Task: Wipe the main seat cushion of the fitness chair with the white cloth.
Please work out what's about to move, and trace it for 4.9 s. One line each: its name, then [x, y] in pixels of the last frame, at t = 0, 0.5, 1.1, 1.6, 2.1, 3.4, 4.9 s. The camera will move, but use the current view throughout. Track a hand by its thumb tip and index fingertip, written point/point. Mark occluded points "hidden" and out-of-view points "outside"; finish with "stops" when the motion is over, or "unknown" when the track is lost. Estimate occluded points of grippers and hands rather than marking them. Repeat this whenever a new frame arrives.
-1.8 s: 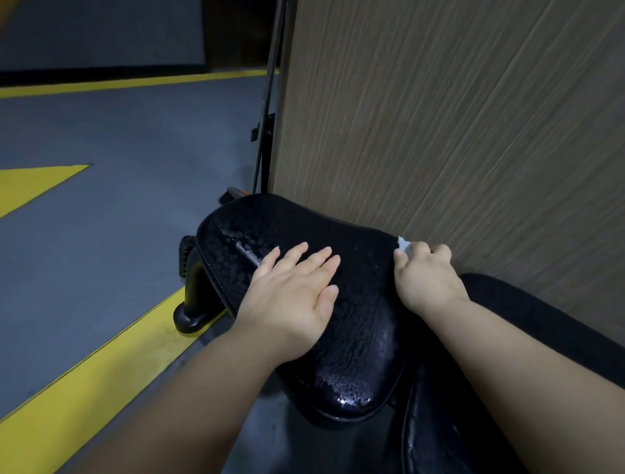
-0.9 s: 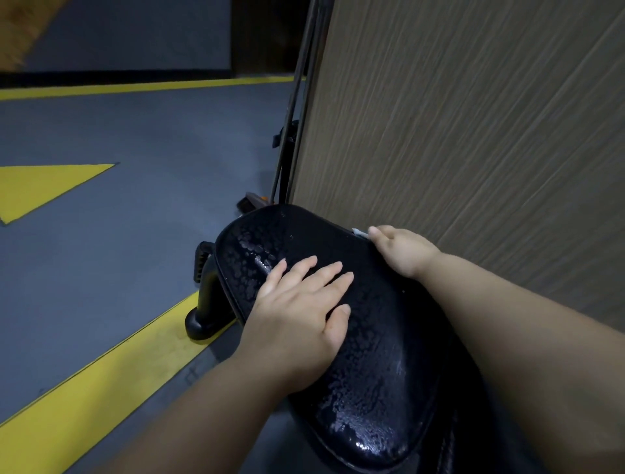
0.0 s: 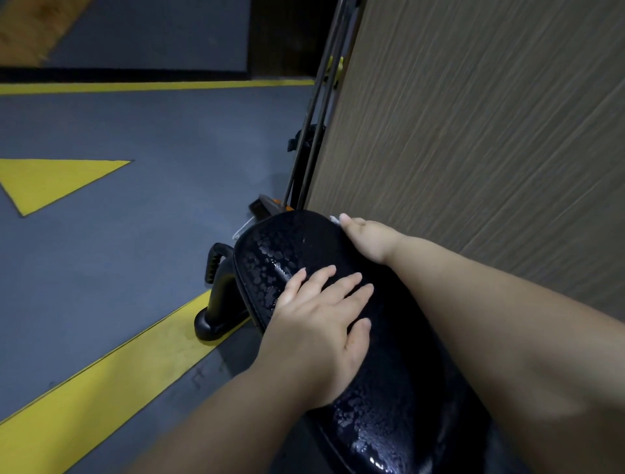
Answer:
pale blue-white cloth: [335, 220] [333, 221] [331, 224] [416, 260] [360, 265] [304, 213] [257, 267]
left hand: [364, 315]/[368, 289] [365, 314]/[373, 272] [361, 313]/[367, 288] [360, 313]/[367, 270] [342, 296]/[340, 267] [297, 203]/[287, 206] [259, 273]/[233, 242]
right hand: [342, 218]/[344, 223] [446, 263]/[454, 280] [332, 214]/[325, 228] [419, 260]/[412, 252] [401, 263]/[382, 238] [407, 282]/[406, 253] [405, 279]/[406, 255]

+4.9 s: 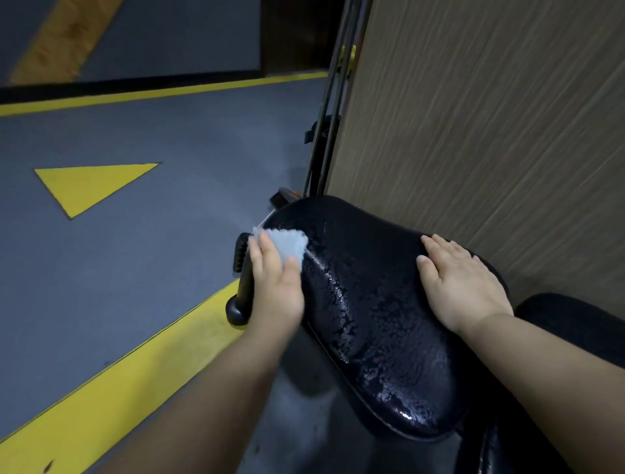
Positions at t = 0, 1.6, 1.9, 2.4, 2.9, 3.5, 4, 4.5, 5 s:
pale blue-white cloth: [283, 248] [293, 291] [268, 249] [301, 313] [330, 346] [385, 394] [430, 372] [396, 385] [441, 376]
left hand: [285, 253]/[260, 226] [296, 289]/[272, 270] [271, 254]/[249, 245] [311, 309]/[285, 298] [345, 350]/[291, 326] [402, 452]/[423, 404] [433, 439]/[463, 388] [396, 424]/[422, 374] [446, 434]/[462, 375]

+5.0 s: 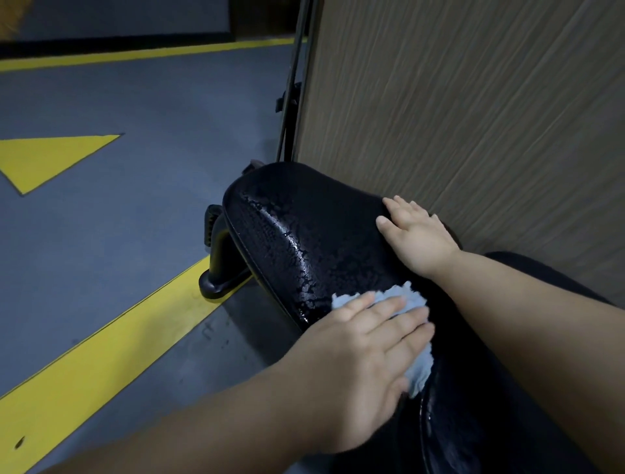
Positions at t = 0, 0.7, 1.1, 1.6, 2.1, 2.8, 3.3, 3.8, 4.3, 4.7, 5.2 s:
pale blue-white cloth: [393, 325] [420, 328] [393, 294] [412, 217] [403, 270] [420, 210] [369, 290] [378, 210] [322, 262] [319, 233] [335, 204]
left hand: [394, 375]/[413, 324] [416, 326]/[426, 283] [341, 275]/[346, 248] [343, 270]/[349, 240] [339, 271]/[346, 244] [338, 270]/[346, 241] [328, 266]/[330, 233] [302, 269]/[307, 229] [287, 271]/[272, 228] [280, 272]/[267, 229] [279, 272]/[268, 226]
right hand: [379, 217]/[385, 196] [434, 238]/[418, 216] [370, 304]/[381, 257] [409, 215]/[422, 200] [387, 273]/[405, 234] [418, 210]/[418, 212] [347, 317]/[346, 258] [379, 213]/[379, 189] [306, 291]/[304, 248] [315, 242]/[302, 204] [328, 210]/[330, 181]

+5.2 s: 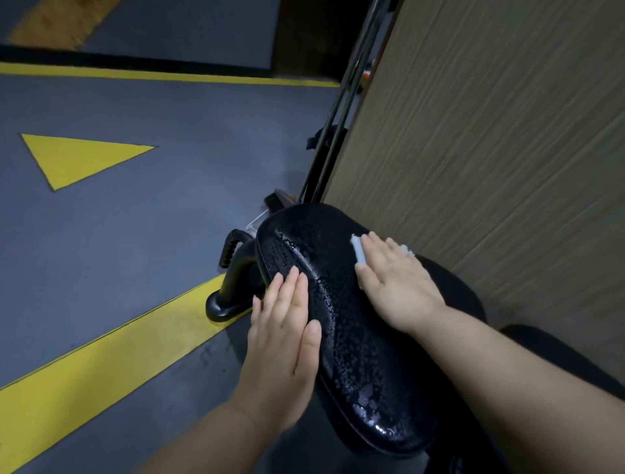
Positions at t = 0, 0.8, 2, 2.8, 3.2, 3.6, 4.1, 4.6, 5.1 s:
pale blue-white cloth: [366, 254] [350, 226] [323, 210] [431, 269] [459, 322] [467, 355] [533, 408] outside outside
left hand: [310, 319]/[303, 270] [313, 318]/[303, 272] [308, 314]/[291, 268] [398, 337]/[390, 276] [450, 365]/[423, 296] [463, 384]/[455, 341] outside/[552, 431] outside outside
right hand: [359, 260]/[362, 231] [351, 228]/[356, 214] [323, 207]/[321, 204] [434, 271]/[434, 259] [464, 343]/[458, 298] [504, 419]/[464, 361] outside/[585, 465] outside outside

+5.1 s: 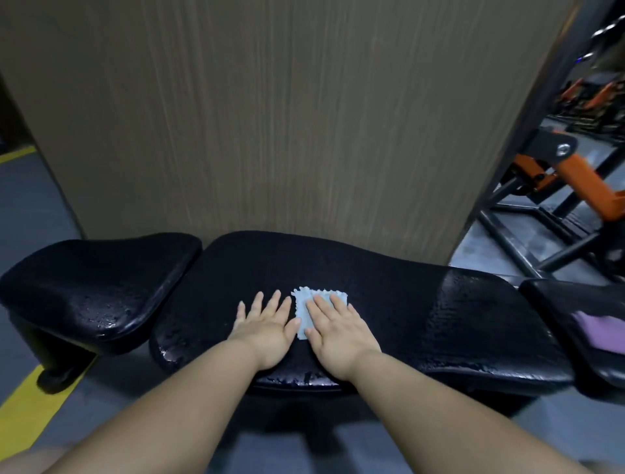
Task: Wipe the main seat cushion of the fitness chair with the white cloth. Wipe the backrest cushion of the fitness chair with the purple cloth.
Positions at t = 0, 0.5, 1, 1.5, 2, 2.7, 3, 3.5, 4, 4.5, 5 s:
pale blue-white cloth: [318, 311] [431, 317] [481, 306] stops
purple cloth: [604, 332] [604, 332] [604, 332] [594, 329] [546, 287] [602, 358] [553, 303] [537, 295] [592, 339] [547, 283] [620, 349]
left hand: [296, 317]/[288, 295] [402, 323]/[392, 300] [489, 318]/[479, 300] [543, 318]/[529, 295] [545, 318]/[532, 292] [546, 310]/[530, 291] stops
right hand: [310, 324]/[311, 296] [423, 326]/[423, 301] [482, 324]/[476, 307] [599, 324]/[600, 308] [535, 282]/[549, 268] [585, 358]/[597, 341] [538, 305]/[555, 279] [528, 297]/[526, 271] [578, 334]/[578, 308] [537, 278]/[547, 268] [609, 347]/[616, 320]

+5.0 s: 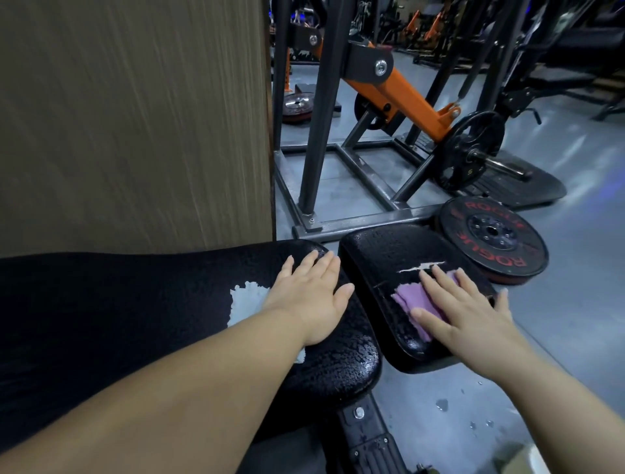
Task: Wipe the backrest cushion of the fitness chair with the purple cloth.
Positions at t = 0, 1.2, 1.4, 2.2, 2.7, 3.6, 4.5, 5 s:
purple cloth: [425, 303] [440, 280] [451, 299] [422, 243] [465, 295] [472, 311] [369, 236] [410, 317]
right hand: [413, 307]/[421, 266] [422, 286]/[429, 255] [433, 303]/[440, 276] [414, 248]/[423, 226] [454, 297]/[462, 273] [459, 320]/[474, 292] [355, 238]/[355, 219] [393, 343]/[387, 298]

